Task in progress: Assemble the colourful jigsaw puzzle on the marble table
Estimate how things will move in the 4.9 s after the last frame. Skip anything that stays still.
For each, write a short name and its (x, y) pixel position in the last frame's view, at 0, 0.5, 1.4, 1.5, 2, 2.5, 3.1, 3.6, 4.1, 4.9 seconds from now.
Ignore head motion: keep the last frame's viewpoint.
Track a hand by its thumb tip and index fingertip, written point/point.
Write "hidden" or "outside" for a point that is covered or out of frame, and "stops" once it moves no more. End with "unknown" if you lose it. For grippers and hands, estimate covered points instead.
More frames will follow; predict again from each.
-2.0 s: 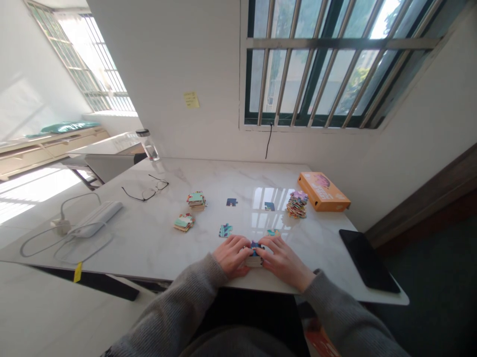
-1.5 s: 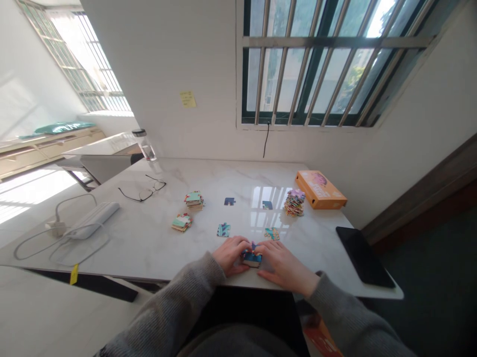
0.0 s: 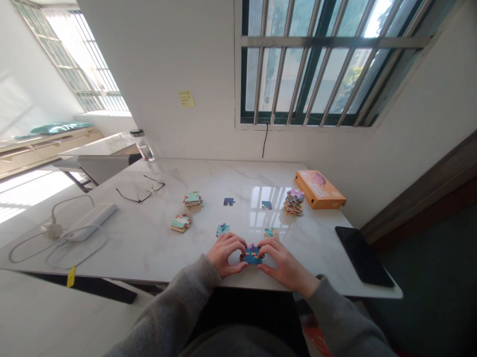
blue puzzle piece with orange streak: (253, 255) (253, 224) (248, 217) (249, 215) (243, 212) (243, 216) stops
left hand: (246, 262)/(244, 256) (244, 230)/(244, 215) (241, 222)/(245, 209) (241, 216)/(242, 208) (247, 222)/(244, 206) (239, 222)/(241, 213) (240, 224)/(245, 219) (240, 225)/(246, 219) (240, 225)/(245, 219) (246, 225)/(250, 224)
right hand: (260, 265)/(259, 258) (259, 232)/(259, 224) (250, 214)/(246, 204) (251, 214)/(247, 205) (249, 211)/(252, 213) (252, 221)/(249, 216) (251, 222)/(247, 220) (260, 247)/(255, 245) (259, 266)/(254, 257) (260, 263)/(256, 257)

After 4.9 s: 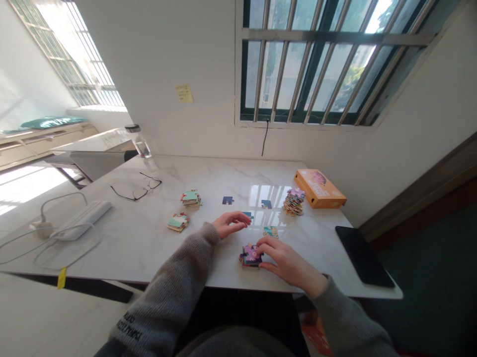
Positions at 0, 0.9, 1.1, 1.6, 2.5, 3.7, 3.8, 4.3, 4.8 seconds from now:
blue puzzle piece with orange streak: (247, 215) (247, 215) (247, 215) (247, 215) (247, 215) (246, 215) (245, 215) (241, 213) (236, 210)
pink puzzle piece: (252, 253) (250, 222) (247, 217) (245, 214) (243, 212) (259, 218) stops
left hand: (246, 224)/(250, 223) (246, 233)/(249, 214) (246, 226)/(246, 212) (242, 213)/(239, 210) (238, 217)/(240, 212) (240, 227)/(247, 221) (240, 227)/(246, 220) (239, 226)/(244, 220) (236, 224)/(240, 217)
right hand: (261, 264)/(256, 258) (258, 231)/(254, 222) (254, 225)/(251, 214) (248, 218)/(247, 209) (254, 213)/(254, 211) (261, 223)/(258, 219) (262, 223)/(258, 219) (263, 221)/(260, 220) (268, 214)/(262, 211)

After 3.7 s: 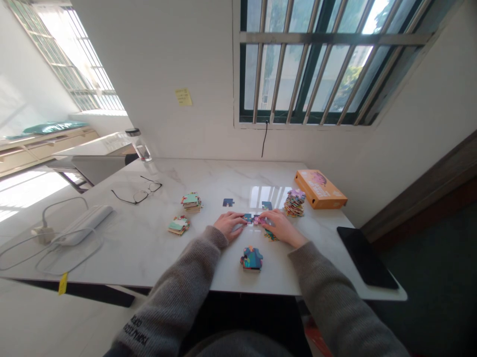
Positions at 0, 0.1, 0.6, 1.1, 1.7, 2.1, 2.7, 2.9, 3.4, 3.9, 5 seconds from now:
blue puzzle piece with orange streak: (247, 217) (246, 217) (242, 215) (237, 212) stops
teal puzzle piece: (251, 257) (251, 257) (251, 257) (251, 257) (252, 257) (253, 259) (251, 224) (249, 222) (250, 224) (250, 221) (249, 220)
left hand: (241, 229)/(247, 223) (241, 229)/(247, 222) (240, 228)/(245, 222) (237, 227)/(241, 219) (238, 225)/(241, 222) (238, 226)/(241, 223) (242, 233)/(248, 215) (245, 231)/(246, 215) (246, 231)/(249, 215) (247, 221)/(246, 214) (247, 224)/(249, 215)
right hand: (262, 224)/(258, 220) (263, 225)/(259, 221) (264, 223)/(261, 221) (269, 216)/(262, 213) (260, 270)/(254, 258) (260, 269)/(254, 254) (256, 231)/(254, 218) (254, 230)/(253, 217) (254, 233)/(252, 217) (256, 225)/(252, 212) (254, 229)/(251, 215)

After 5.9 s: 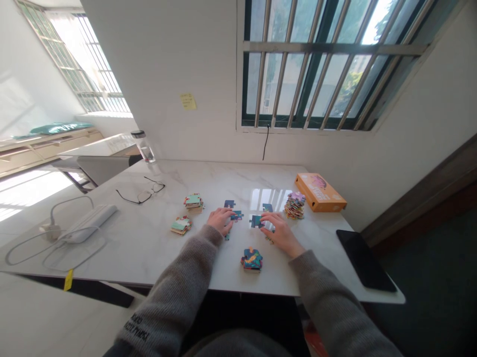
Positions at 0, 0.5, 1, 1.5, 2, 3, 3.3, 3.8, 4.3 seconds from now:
teal puzzle piece: (256, 221) (247, 221) (242, 219) (244, 218) (245, 220) (253, 224) stops
left hand: (231, 222)/(236, 215) (242, 233)/(246, 215) (227, 220)/(232, 209) (228, 223)/(233, 212) (228, 222)/(232, 218) (247, 228)/(253, 223) (245, 226)/(251, 221) stops
right hand: (262, 227)/(260, 222) (254, 229)/(252, 222) (250, 222)/(246, 219) (244, 224)/(240, 212) (255, 223)/(250, 214) (265, 224)/(261, 215) (267, 223)/(261, 213) (259, 225)/(255, 224) (261, 225)/(256, 225)

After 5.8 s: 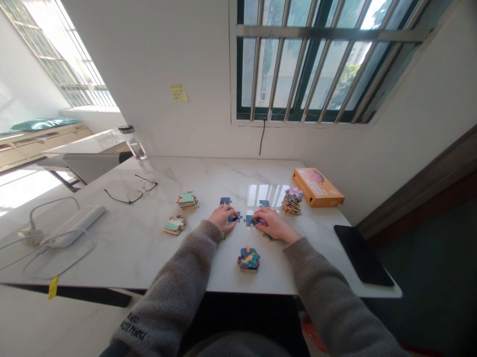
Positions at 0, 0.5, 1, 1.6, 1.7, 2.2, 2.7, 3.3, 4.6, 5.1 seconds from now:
pink puzzle piece: (262, 221) (262, 220) (264, 219) (266, 220) (267, 220) (269, 219) stops
blue puzzle piece with yellow pattern: (249, 256) (250, 256) (245, 254) (230, 212) (229, 212) (231, 212) (241, 213) (237, 221) (236, 215) (236, 216)
left hand: (234, 222)/(237, 218) (247, 261)/(249, 250) (243, 269)/(247, 256) (229, 222)/(234, 210) (227, 222)/(232, 205) (232, 223)/(235, 204) (235, 218)/(236, 213) (236, 228)/(241, 213) (227, 220)/(229, 213) (217, 216)/(223, 213)
right hand: (257, 226)/(252, 220) (259, 221)/(254, 217) (261, 222)/(258, 216) (264, 224)/(260, 216) (265, 224)/(261, 215) (248, 217)/(244, 207) (246, 207)/(243, 196) (241, 215)/(237, 203) (243, 220)/(235, 217) (237, 222)/(235, 218)

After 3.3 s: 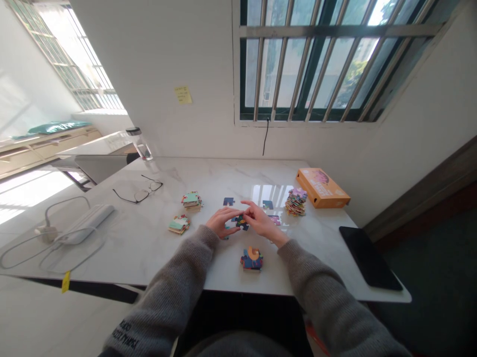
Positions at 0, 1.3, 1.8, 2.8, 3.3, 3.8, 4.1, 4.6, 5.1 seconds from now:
blue puzzle piece with orange streak: hidden (232, 215) (231, 215) (242, 203) stops
blue puzzle piece with yellow pattern: (241, 221) (240, 215) (240, 216) (249, 203) (253, 203) stops
left hand: (240, 228)/(244, 213) (230, 220)/(232, 213) (220, 216)/(226, 213) (223, 218)/(228, 211) (225, 219)/(230, 213) (226, 221)/(230, 214) (228, 221)/(232, 213) (247, 218)/(249, 207) (251, 218)/(251, 209)
right hand: (244, 215)/(240, 203) (246, 220)/(239, 217) (241, 222)/(239, 218) (249, 207)/(245, 200) (261, 201)/(254, 196) (273, 214)/(266, 211) (272, 216)/(265, 212) (269, 215)/(263, 209) (267, 210)/(262, 205)

